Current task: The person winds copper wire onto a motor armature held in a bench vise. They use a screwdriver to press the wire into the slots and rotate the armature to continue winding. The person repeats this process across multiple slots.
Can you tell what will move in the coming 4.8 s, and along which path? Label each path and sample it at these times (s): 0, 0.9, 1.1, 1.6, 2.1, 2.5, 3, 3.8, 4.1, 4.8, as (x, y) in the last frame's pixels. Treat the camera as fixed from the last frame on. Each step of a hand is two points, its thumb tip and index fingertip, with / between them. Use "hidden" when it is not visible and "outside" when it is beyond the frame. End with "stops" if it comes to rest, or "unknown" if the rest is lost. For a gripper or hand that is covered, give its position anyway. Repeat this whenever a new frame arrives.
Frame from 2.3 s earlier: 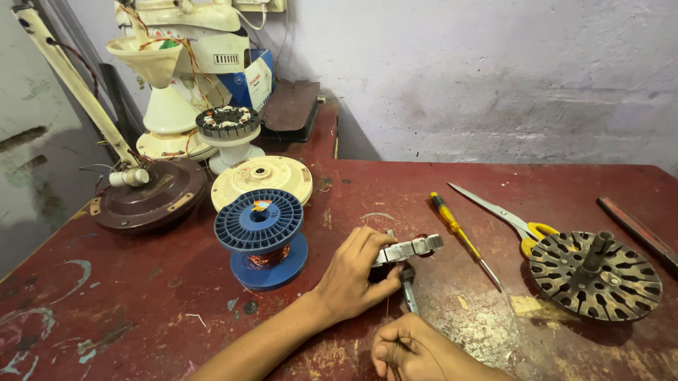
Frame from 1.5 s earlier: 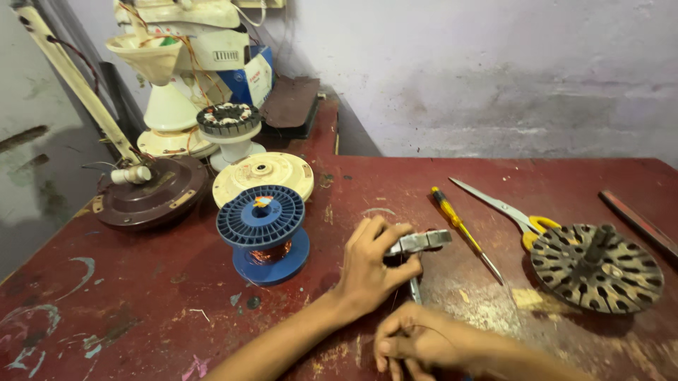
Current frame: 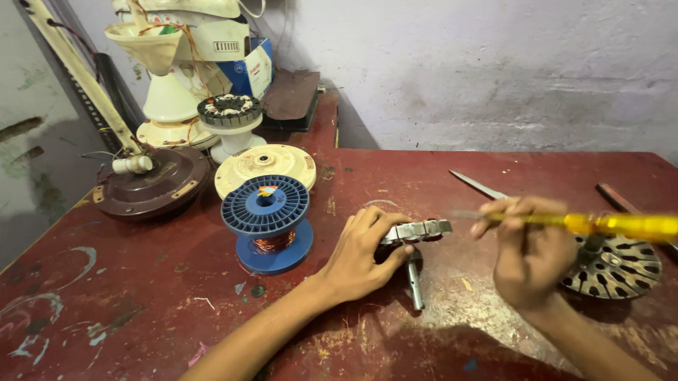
yellow-handled screwdriver: (577, 223) (540, 293) (525, 301) (476, 285) (422, 282) (478, 276) (486, 275) (401, 317) (539, 284) (542, 269)
left hand: (410, 250)/(409, 224) (415, 249)/(412, 222) (416, 250)/(412, 222) (422, 243)/(413, 217) (417, 250)/(416, 219) (418, 247)/(417, 223) (421, 246)/(420, 221) (415, 253)/(422, 220) (420, 250)/(423, 219) (421, 249)/(427, 215)
right hand: (509, 213)/(502, 211) (457, 257)/(459, 251) (450, 258)/(450, 253) (429, 248)/(428, 242) (418, 250)/(417, 242) (425, 251)/(425, 247) (440, 245)/(434, 241) (421, 269)/(416, 260) (452, 253)/(449, 250) (454, 241)/(447, 239)

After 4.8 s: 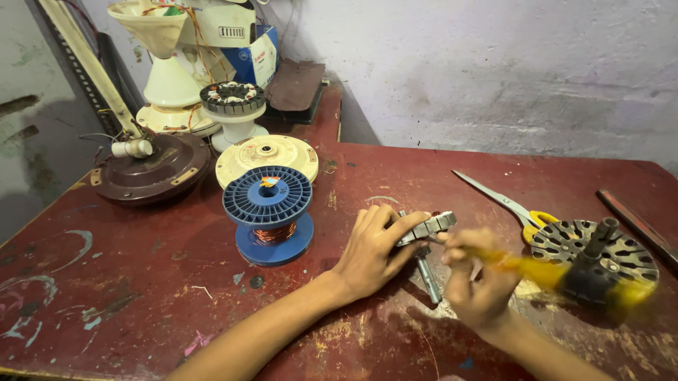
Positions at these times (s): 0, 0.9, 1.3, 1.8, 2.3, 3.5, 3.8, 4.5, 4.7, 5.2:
metal motor armature with shaft: (425, 229) (415, 231) (417, 231) (415, 232) (415, 234) (415, 233) (405, 236) (414, 237) (418, 235) (419, 234)
yellow-handled screwdriver: (538, 272) (521, 212) (521, 204) (442, 127) (432, 153) (483, 159) (393, 183) (438, 172) (513, 120) (447, 191)
thin copper wire strand: (432, 355) hidden hidden hidden hidden hidden hidden hidden (479, 189) hidden
left hand: (419, 247)/(428, 214) (401, 247)/(409, 220) (418, 243)/(413, 220) (420, 246)/(402, 219) (419, 249)/(410, 220) (421, 248)/(412, 221) (417, 250)/(406, 227) stops
right hand: (453, 240)/(446, 238) (458, 207)/(450, 202) (461, 203)/(452, 204) (420, 167)/(418, 177) (416, 205)/(411, 200) (444, 208)/(445, 206) (417, 217)/(397, 205) (425, 210)/(412, 211) (454, 186)/(443, 182) (490, 213)/(480, 213)

